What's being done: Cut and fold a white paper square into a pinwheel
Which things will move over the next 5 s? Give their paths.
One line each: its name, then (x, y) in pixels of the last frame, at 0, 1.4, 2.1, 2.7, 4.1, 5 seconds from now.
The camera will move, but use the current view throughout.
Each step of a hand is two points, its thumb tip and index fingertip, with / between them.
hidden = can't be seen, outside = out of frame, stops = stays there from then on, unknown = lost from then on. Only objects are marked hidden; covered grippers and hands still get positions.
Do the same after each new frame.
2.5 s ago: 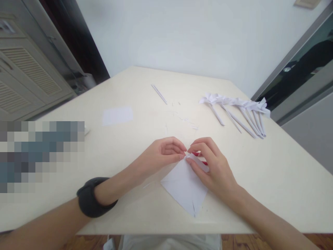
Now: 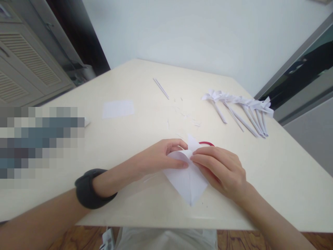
white paper square with diagonal cuts: (188, 171) (182, 145) (186, 159) (184, 163) (182, 165) (185, 165)
left hand: (190, 163)/(191, 156) (180, 142)/(185, 132) (191, 151)/(193, 152) (192, 152)/(191, 156) (191, 155)/(192, 156) (192, 160)/(196, 165)
right hand: (202, 162)/(194, 162) (205, 160)/(195, 156) (202, 152)/(199, 154) (200, 154)/(197, 156) (200, 155)/(197, 157) (197, 159)/(197, 163)

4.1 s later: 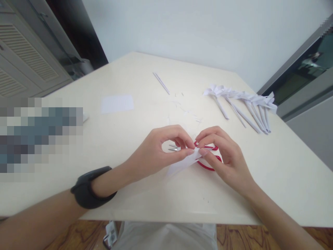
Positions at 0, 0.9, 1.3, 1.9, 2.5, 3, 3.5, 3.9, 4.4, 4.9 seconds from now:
white paper square with diagonal cuts: (184, 160) (187, 160) (188, 162) (191, 179) (189, 181) (193, 182) (190, 182) (191, 187) (191, 176) (191, 182)
red-handled scissors: (196, 149) (196, 149) (196, 149) (196, 149) (196, 149) (196, 149) (196, 149) (196, 149) (201, 149) (201, 135)
left hand: (193, 150)/(194, 151) (195, 155)/(198, 160) (193, 158)/(199, 159) (192, 159)/(198, 163) (193, 151)/(193, 153) (192, 150)/(194, 152) (190, 150)/(193, 152) (194, 152)/(194, 155) (188, 141)/(187, 143) (189, 144)/(190, 146)
right hand: (202, 150)/(199, 152) (200, 154)/(199, 159) (200, 155)/(199, 160) (198, 155)/(195, 156) (198, 153)/(196, 153) (200, 151)/(198, 152) (198, 155)/(202, 152) (194, 158)/(199, 145) (201, 156)/(199, 151) (203, 146)/(209, 135)

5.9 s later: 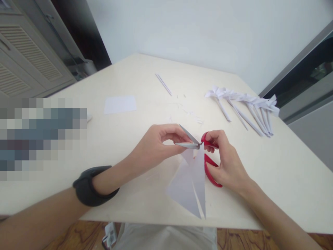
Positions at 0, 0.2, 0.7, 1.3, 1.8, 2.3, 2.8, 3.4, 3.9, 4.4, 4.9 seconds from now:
white paper square with diagonal cuts: (190, 182) (192, 183) (191, 182) (190, 182) (188, 182) (191, 183) (190, 178) (199, 176) (189, 176) (189, 176) (189, 179)
left hand: (189, 147)/(193, 145) (189, 148)/(193, 146) (186, 148)/(190, 145) (184, 145)/(190, 145) (187, 146)/(190, 146) (186, 145)/(191, 145) (189, 140)/(190, 144) (188, 143)/(188, 145) (188, 148)/(189, 150) (189, 148)/(189, 145) (188, 151)/(192, 148)
right hand: (203, 159)/(206, 145) (204, 160)/(206, 145) (205, 159)/(207, 143) (210, 159)/(211, 147) (207, 159)/(209, 146) (208, 159)/(210, 147) (203, 149)/(205, 142) (208, 138)/(202, 141) (196, 155)/(196, 150) (197, 154)/(192, 150) (195, 156)/(193, 155)

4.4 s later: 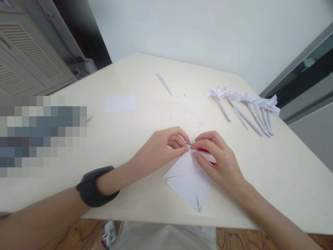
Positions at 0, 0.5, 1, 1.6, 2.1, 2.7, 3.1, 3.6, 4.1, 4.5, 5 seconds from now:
white paper square with diagonal cuts: (189, 176) (189, 179) (194, 174) (193, 171) (194, 160) (193, 155) (190, 150) (190, 149) (191, 151) (191, 152) (192, 157)
left hand: (189, 148)/(190, 144) (189, 151)/(193, 147) (194, 152)/(195, 144) (190, 156)/(197, 160) (192, 155)/(196, 148) (194, 152)/(195, 141) (195, 145)/(192, 138) (193, 143)/(190, 138) (193, 145)/(190, 139) (194, 150)/(189, 142) (193, 153)/(190, 145)
right hand: (198, 153)/(192, 150) (195, 156)/(194, 154) (202, 149)/(200, 152) (203, 151)/(199, 151) (204, 150)/(200, 152) (202, 152)/(197, 155) (205, 151)/(196, 152) (203, 151)/(199, 148) (201, 150)/(201, 147) (200, 152)/(203, 139) (198, 156)/(199, 135)

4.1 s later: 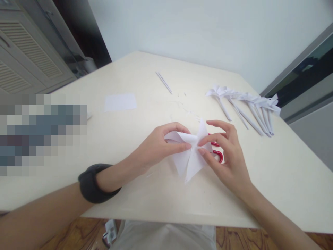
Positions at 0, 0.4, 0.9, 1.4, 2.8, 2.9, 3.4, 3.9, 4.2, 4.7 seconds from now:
white paper square with diagonal cuts: (191, 151) (191, 152) (192, 156) (193, 157) (188, 139) (188, 139) (187, 140) (186, 140) (188, 144) (189, 146)
left hand: (194, 145)/(191, 138) (194, 149)/(189, 141) (193, 152)/(190, 145) (192, 154)/(189, 147) (183, 136)/(179, 131) (183, 136)/(180, 130) (184, 135)/(181, 130) (185, 141)/(183, 135) (186, 145)/(186, 139) (187, 147)/(188, 140)
right hand: (202, 150)/(201, 147) (201, 151)/(204, 138) (198, 155)/(199, 134) (198, 155)/(200, 138) (213, 136)/(205, 140) (203, 145)/(200, 135) (192, 162)/(190, 157) (197, 153)/(200, 154) (195, 152)/(196, 153) (196, 150)/(196, 154)

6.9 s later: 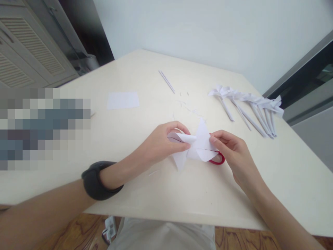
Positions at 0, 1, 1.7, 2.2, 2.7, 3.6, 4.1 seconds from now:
white paper square with diagonal cuts: (194, 144) (190, 152) (191, 167) (193, 169) (190, 174) (192, 179) (191, 179)
left hand: (189, 145)/(189, 138) (189, 138)/(194, 137) (191, 150)/(194, 146) (191, 149)/(193, 145) (197, 149)/(194, 151) (199, 150)/(197, 155) (201, 151)/(197, 155)
right hand: (212, 139)/(209, 144) (214, 139)/(208, 140) (204, 146)/(200, 142) (204, 146)/(202, 144) (203, 148)/(200, 149) (206, 153)/(200, 154) (207, 154)/(202, 154)

